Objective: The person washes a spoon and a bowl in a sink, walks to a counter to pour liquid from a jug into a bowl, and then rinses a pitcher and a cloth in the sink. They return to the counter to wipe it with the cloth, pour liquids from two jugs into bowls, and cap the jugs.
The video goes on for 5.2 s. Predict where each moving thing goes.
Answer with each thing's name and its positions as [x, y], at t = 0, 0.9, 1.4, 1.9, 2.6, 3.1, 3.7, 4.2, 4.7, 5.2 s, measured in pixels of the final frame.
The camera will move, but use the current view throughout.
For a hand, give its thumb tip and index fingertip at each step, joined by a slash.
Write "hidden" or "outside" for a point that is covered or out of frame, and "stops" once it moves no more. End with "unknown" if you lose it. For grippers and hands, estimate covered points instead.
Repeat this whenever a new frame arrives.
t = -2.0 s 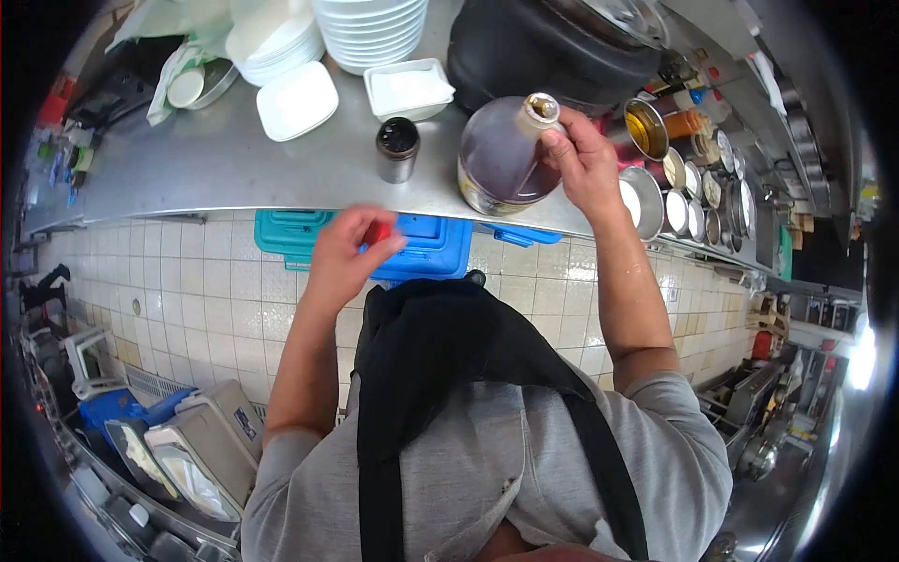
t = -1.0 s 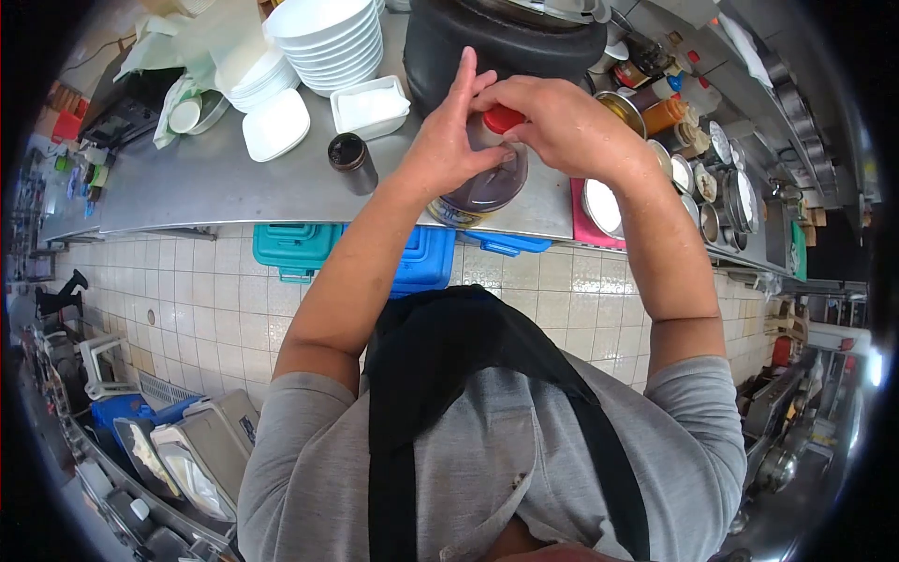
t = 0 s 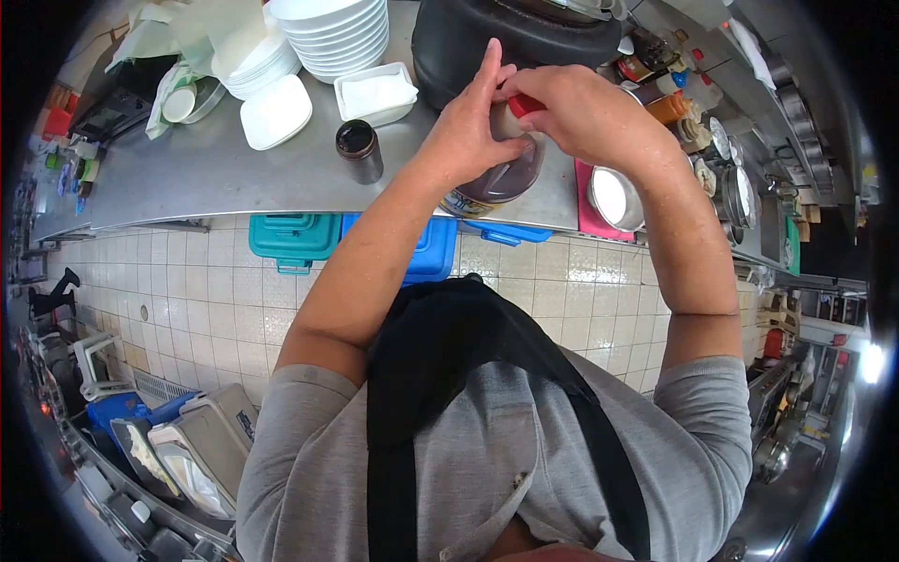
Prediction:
dark sauce squeeze bottle: [360, 150] [360, 150] [360, 150] [360, 150] [360, 150] [359, 149] [361, 155] [363, 155] [367, 176] [457, 271]
squeeze bottle nozzle lid: hidden hidden hidden hidden hidden [637, 115] [391, 133] [387, 136] [374, 162] [445, 251]
left hand: [526, 145]/[492, 41] [526, 148]/[493, 46] [526, 147]/[493, 45] [522, 145]/[493, 48] [373, 186]/[307, 152] [382, 171]/[349, 138] [377, 170]/[350, 140] [378, 171]/[352, 140] [385, 199]/[373, 165] [476, 307]/[468, 242]
right hand: [531, 117]/[519, 92] [537, 127]/[521, 97] [547, 124]/[537, 90] [522, 127]/[519, 98] [526, 177]/[525, 149] [609, 133]/[630, 104] [365, 148]/[340, 124] [331, 158]/[352, 125] [366, 194]/[376, 156] [455, 308]/[470, 243]

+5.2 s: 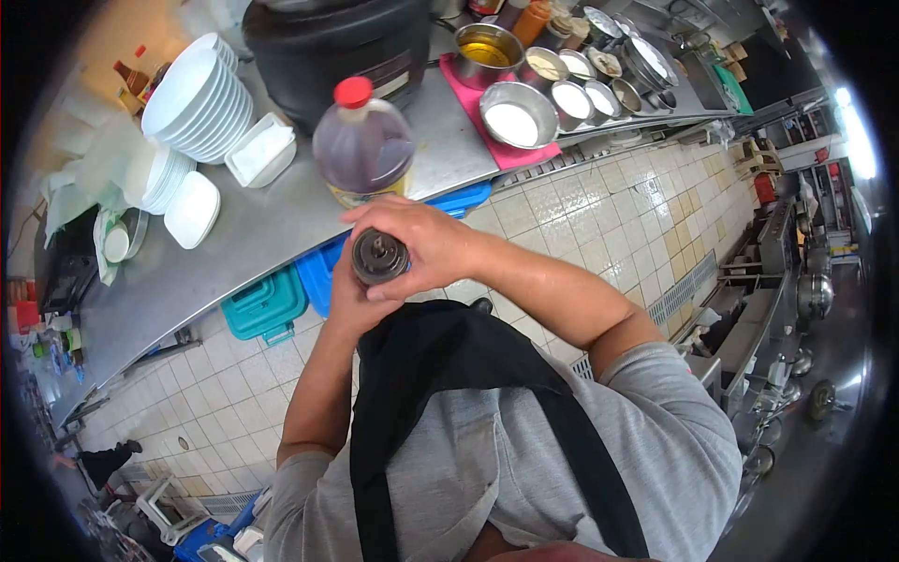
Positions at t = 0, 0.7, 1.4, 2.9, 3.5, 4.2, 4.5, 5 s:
dark sauce squeeze bottle: [377, 261] [636, 221] [621, 101] [538, 31] [538, 31] [538, 31] [538, 31] hidden
squeeze bottle nozzle lid: [379, 251] [604, 212] [599, 114] [544, 21] [544, 21] [544, 21] [544, 21] hidden
left hand: [413, 285]/[379, 232] [632, 258]/[636, 216] [635, 129]/[627, 94] [541, 21]/[521, 3] [363, 103]/[361, 113] [639, 43]/[628, 31] [686, 102]/[684, 93] [711, 102]/[709, 98]
right hand: [382, 294]/[361, 230] [650, 245]/[649, 200] [625, 98]/[632, 77] [648, 113]/[640, 111] [610, 120]/[606, 116] [650, 201]/[649, 205] [689, 194]/[687, 197] [685, 244]/[684, 249]

